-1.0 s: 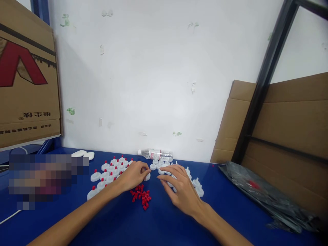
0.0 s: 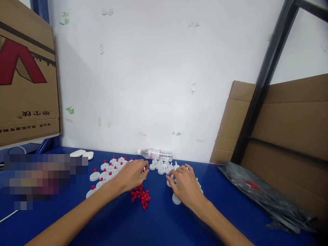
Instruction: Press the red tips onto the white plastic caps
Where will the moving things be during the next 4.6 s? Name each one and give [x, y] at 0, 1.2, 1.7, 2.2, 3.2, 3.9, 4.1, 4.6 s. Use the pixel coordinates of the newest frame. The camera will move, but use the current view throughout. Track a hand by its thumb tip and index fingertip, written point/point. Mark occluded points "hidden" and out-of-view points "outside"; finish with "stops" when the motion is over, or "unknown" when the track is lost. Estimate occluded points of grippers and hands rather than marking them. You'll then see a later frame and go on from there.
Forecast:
white plastic cap: hidden [162, 180] [162, 177] [162, 171] [161, 176] [154, 179] [152, 180] [148, 182]
small red tip: hidden hidden [158, 179] [159, 181] [161, 185] hidden hidden hidden
left hand: [147, 170]/[147, 173] [145, 185]/[145, 188] [160, 181]/[162, 180] [161, 179]/[163, 167] [161, 189]/[157, 174] [148, 169]/[156, 163] [150, 171]/[157, 163] [152, 177]/[150, 180]
right hand: [169, 176]/[169, 178] [164, 183]/[163, 182] [166, 175]/[169, 178] [167, 175]/[165, 173] [157, 193]/[158, 173] [166, 178]/[162, 166] [166, 180]/[160, 167] [166, 180]/[159, 168]

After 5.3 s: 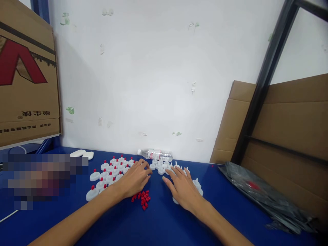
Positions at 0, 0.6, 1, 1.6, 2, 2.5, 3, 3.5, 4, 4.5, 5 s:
white plastic cap: [149, 174] [143, 178] stops
white plastic cap: hidden [166, 184] [164, 186] [162, 181] [162, 182] [163, 177] [164, 176] [163, 181] [153, 183] [146, 173] [147, 172]
small red tip: hidden hidden hidden hidden [157, 181] [157, 178] [157, 177] [157, 181] [153, 174] [146, 168] [147, 167]
left hand: [151, 175]/[153, 176] [135, 180]/[137, 182] [132, 182]/[137, 187] [144, 177]/[146, 179] [155, 180]/[160, 181] [155, 177]/[159, 178] [155, 176]/[157, 181] [157, 180]/[154, 190] [156, 174]/[149, 181] [148, 172]/[145, 172] [121, 180]/[121, 182]
right hand: [166, 179]/[165, 171] [163, 184]/[159, 182] [164, 187]/[159, 185] [169, 187]/[155, 187] [162, 185]/[163, 179] [164, 180]/[166, 174] [167, 180]/[168, 177] [168, 184]/[166, 188] [169, 173]/[167, 174] [168, 178]/[171, 183] [164, 184]/[168, 182]

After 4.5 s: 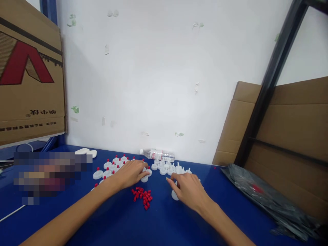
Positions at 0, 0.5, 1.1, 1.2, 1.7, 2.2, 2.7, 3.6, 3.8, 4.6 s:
white plastic cap: hidden [168, 188] [165, 179] [166, 179] [165, 181] [164, 180] [162, 183] [150, 180] [146, 176] hidden
small red tip: hidden [124, 183] [142, 180] [145, 180] [161, 177] hidden hidden [151, 173] [146, 170] hidden
left hand: [150, 171]/[147, 172] [124, 179]/[124, 182] [142, 173]/[143, 175] [151, 171]/[153, 172] [163, 177]/[164, 180] [165, 184]/[170, 173] [166, 191]/[170, 188] [153, 174]/[152, 176] [148, 171]/[149, 170] [154, 190]/[148, 193]
right hand: [170, 178]/[173, 184] [166, 185]/[170, 183] [166, 183]/[165, 174] [165, 182]/[163, 174] [164, 184]/[163, 177] [164, 185]/[159, 172] [163, 188]/[157, 176] [178, 169]/[182, 175] [175, 174]/[180, 183] [166, 188]/[168, 182]

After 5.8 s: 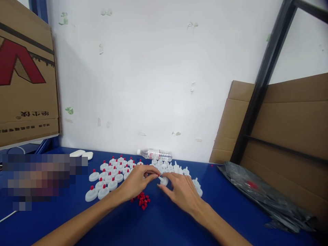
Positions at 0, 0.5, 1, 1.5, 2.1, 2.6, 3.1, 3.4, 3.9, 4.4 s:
white plastic cap: [163, 180] [163, 179] [163, 182] [162, 179] [141, 181] stops
white plastic cap: hidden hidden hidden hidden hidden hidden [174, 181] [172, 178] [170, 191] [171, 184]
small red tip: [158, 176] [157, 177] [157, 181] [157, 179] [142, 174] stops
left hand: [159, 175]/[164, 175] [158, 175]/[160, 177] [158, 178]/[157, 185] [160, 174]/[159, 182] [145, 172]/[138, 178] [144, 171]/[138, 177] [133, 189]/[137, 190] [138, 184]/[139, 188] [150, 181]/[150, 182] [160, 187]/[164, 185]
right hand: [161, 185]/[161, 177] [161, 183]/[160, 173] [161, 187]/[158, 174] [160, 184]/[158, 172] [174, 173]/[178, 180] [175, 175]/[177, 176] [173, 179]/[174, 181] [171, 176]/[170, 175] [164, 185]/[165, 185] [166, 175]/[165, 177]

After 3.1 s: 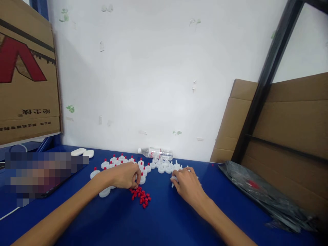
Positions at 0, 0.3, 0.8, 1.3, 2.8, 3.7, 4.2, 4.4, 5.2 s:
white plastic cap: [174, 180] [172, 177] [170, 190] [171, 183] [170, 180] [169, 180] [153, 177] [150, 180] [149, 180]
small red tip: hidden hidden hidden [161, 184] [163, 180] [163, 181] [152, 172] stops
left hand: [133, 188]/[137, 189] [139, 183]/[139, 186] [151, 180]/[150, 181] [161, 186]/[164, 184] [164, 181]/[165, 180] [166, 179]/[162, 191] [153, 174]/[153, 176] [151, 175]/[153, 175] [136, 187]/[135, 189]
right hand: [173, 178]/[174, 180] [172, 175]/[171, 174] [164, 184]/[165, 184] [167, 174]/[166, 176] [171, 170]/[173, 190] [171, 175]/[168, 181] [172, 169]/[170, 164] [168, 177]/[165, 167] [166, 181]/[163, 179]

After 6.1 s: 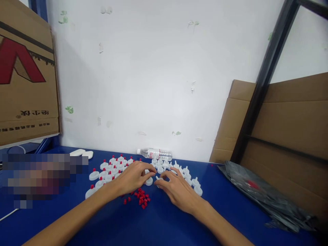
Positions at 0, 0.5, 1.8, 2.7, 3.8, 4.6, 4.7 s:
white plastic cap: [160, 182] [161, 177] [139, 166] [127, 185] [127, 185] hidden hidden
small red tip: hidden [156, 176] hidden [128, 178] [128, 178] hidden hidden
small red tip: hidden hidden [122, 194] [122, 194] [120, 193] [154, 179] [155, 179]
left hand: [155, 174]/[157, 175] [158, 176]/[158, 179] [146, 164]/[141, 172] [132, 175]/[126, 178] [117, 192]/[120, 195] [158, 178]/[159, 181] [157, 178]/[159, 181]
right hand: [162, 185]/[155, 185] [170, 182]/[154, 180] [164, 179]/[160, 171] [163, 181]/[155, 168] [160, 185]/[155, 183] [161, 187]/[150, 184] [162, 187]/[151, 184]

